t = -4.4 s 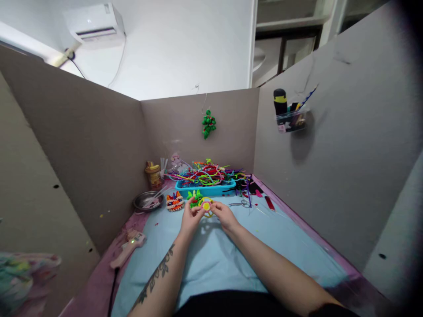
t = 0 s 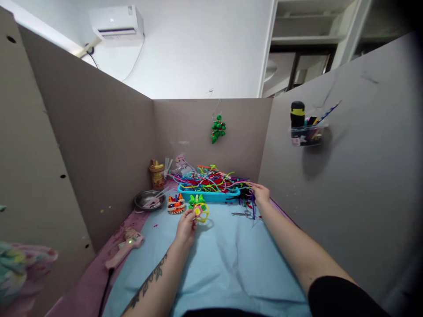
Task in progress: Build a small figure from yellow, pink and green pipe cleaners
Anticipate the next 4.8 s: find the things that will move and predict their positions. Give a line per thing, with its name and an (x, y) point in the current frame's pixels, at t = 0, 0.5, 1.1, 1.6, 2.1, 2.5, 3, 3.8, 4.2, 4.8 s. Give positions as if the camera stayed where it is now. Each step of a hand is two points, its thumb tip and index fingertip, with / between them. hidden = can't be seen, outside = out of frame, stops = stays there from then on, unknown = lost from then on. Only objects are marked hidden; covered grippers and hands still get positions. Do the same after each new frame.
long pink pipe cleaner: hidden (239, 176) (222, 198) (223, 199) (224, 204) (239, 227) (216, 216) (214, 220) (215, 220) (218, 215)
left hand: (197, 211)/(193, 210) (201, 212)/(198, 207) (205, 215)/(201, 205) (203, 212)/(200, 206) (203, 212)/(201, 208) (207, 216)/(206, 209) (209, 215)/(206, 206) (211, 217)/(206, 208) (210, 218)/(205, 206) (208, 214)/(206, 207)

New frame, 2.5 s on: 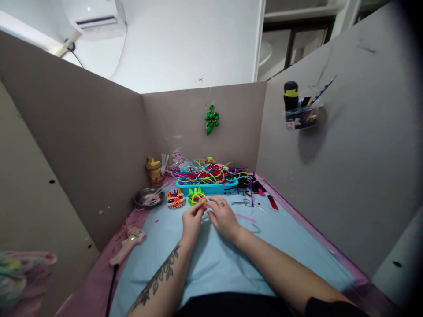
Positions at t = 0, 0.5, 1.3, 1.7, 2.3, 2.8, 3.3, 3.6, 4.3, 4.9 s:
yellow and pink pipe cleaner ring figure: (201, 202) (204, 202) (204, 203) (204, 203) (207, 204) (208, 206) stops
long pink pipe cleaner: (237, 216) (214, 207) (213, 211) (213, 211) (216, 206) (215, 206) (259, 230) (258, 230) (252, 227) (248, 225)
right hand: (212, 211)/(206, 204) (217, 208)/(213, 209) (215, 211)/(212, 213) (216, 211)/(214, 214) (216, 206)/(215, 208) (215, 207)/(214, 209) stops

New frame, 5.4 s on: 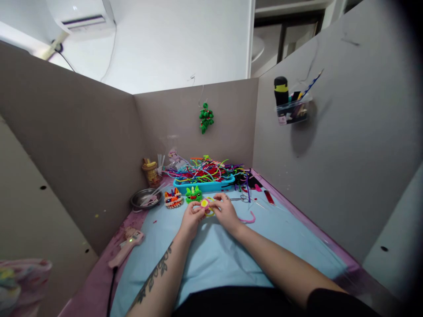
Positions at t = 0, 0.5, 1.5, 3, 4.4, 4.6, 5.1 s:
long pink pipe cleaner: (245, 221) (246, 222) (250, 227) (242, 218) (234, 201) stops

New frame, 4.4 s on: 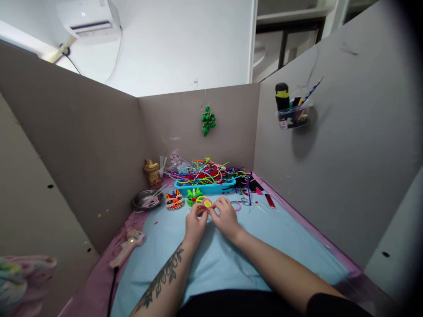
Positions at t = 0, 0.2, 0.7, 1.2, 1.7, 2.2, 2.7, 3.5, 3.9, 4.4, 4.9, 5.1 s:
long pink pipe cleaner: (235, 203) (235, 203) (233, 201) (237, 209) (239, 206) (238, 206) (239, 212) (245, 220) (248, 221) (248, 224) (246, 223) (246, 221)
left hand: (208, 211)/(206, 208) (208, 211)/(207, 208) (208, 209)/(204, 206) (203, 206)/(202, 206) (204, 207)/(199, 205) (206, 207)/(198, 205) (208, 210)/(201, 206) (207, 212)/(209, 207) (207, 212)/(207, 205) (209, 211)/(208, 206) (208, 209)/(205, 202) (207, 208)/(204, 203)

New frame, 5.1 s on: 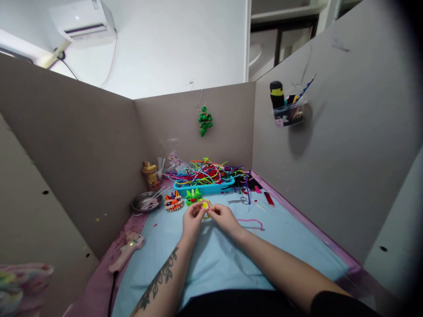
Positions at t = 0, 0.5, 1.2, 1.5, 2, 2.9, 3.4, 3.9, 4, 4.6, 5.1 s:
yellow and pink pipe cleaner ring figure: (206, 207) (206, 210) (207, 211) (208, 212) (207, 210) (205, 203) (207, 203) (206, 209) (206, 211) stops
long pink pipe cleaner: (245, 220) (239, 213) (239, 209) (245, 217) (245, 218) (236, 212) stops
left hand: (205, 208)/(203, 204) (204, 208)/(205, 204) (206, 209)/(205, 205) (207, 211)/(206, 206) (206, 209)/(201, 202) (206, 209)/(196, 203) (203, 208)/(198, 204) (210, 212)/(203, 203) (210, 212)/(204, 204) (211, 213)/(211, 208) (211, 214)/(209, 206)

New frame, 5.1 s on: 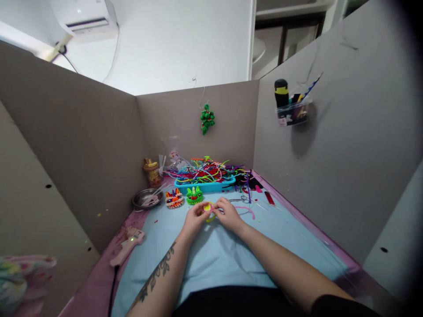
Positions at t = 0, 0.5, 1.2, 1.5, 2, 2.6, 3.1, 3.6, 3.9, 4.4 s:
yellow and pink pipe cleaner ring figure: (208, 210) (204, 209) (200, 206) (205, 209) (204, 209) (206, 210) (201, 204) (202, 205) (205, 206) (206, 208)
long pink pipe cleaner: (239, 208) (236, 203) (222, 197) (221, 199) (218, 202) (219, 209) (212, 197) (204, 218) (210, 223) (216, 225)
left hand: (212, 211)/(210, 204) (206, 207)/(202, 201) (202, 204)/(197, 199) (206, 207)/(202, 201) (205, 207)/(202, 201) (207, 209)/(205, 202) (200, 203)/(196, 197) (202, 204)/(198, 199) (206, 207)/(203, 200) (207, 208)/(206, 202)
right hand: (214, 209)/(212, 212) (217, 207)/(215, 206) (224, 201)/(223, 203) (222, 199)/(222, 198) (218, 203)/(218, 201) (210, 209)/(211, 205) (205, 218)/(205, 219) (212, 211)/(211, 220) (212, 206)/(211, 205) (213, 205)/(212, 206)

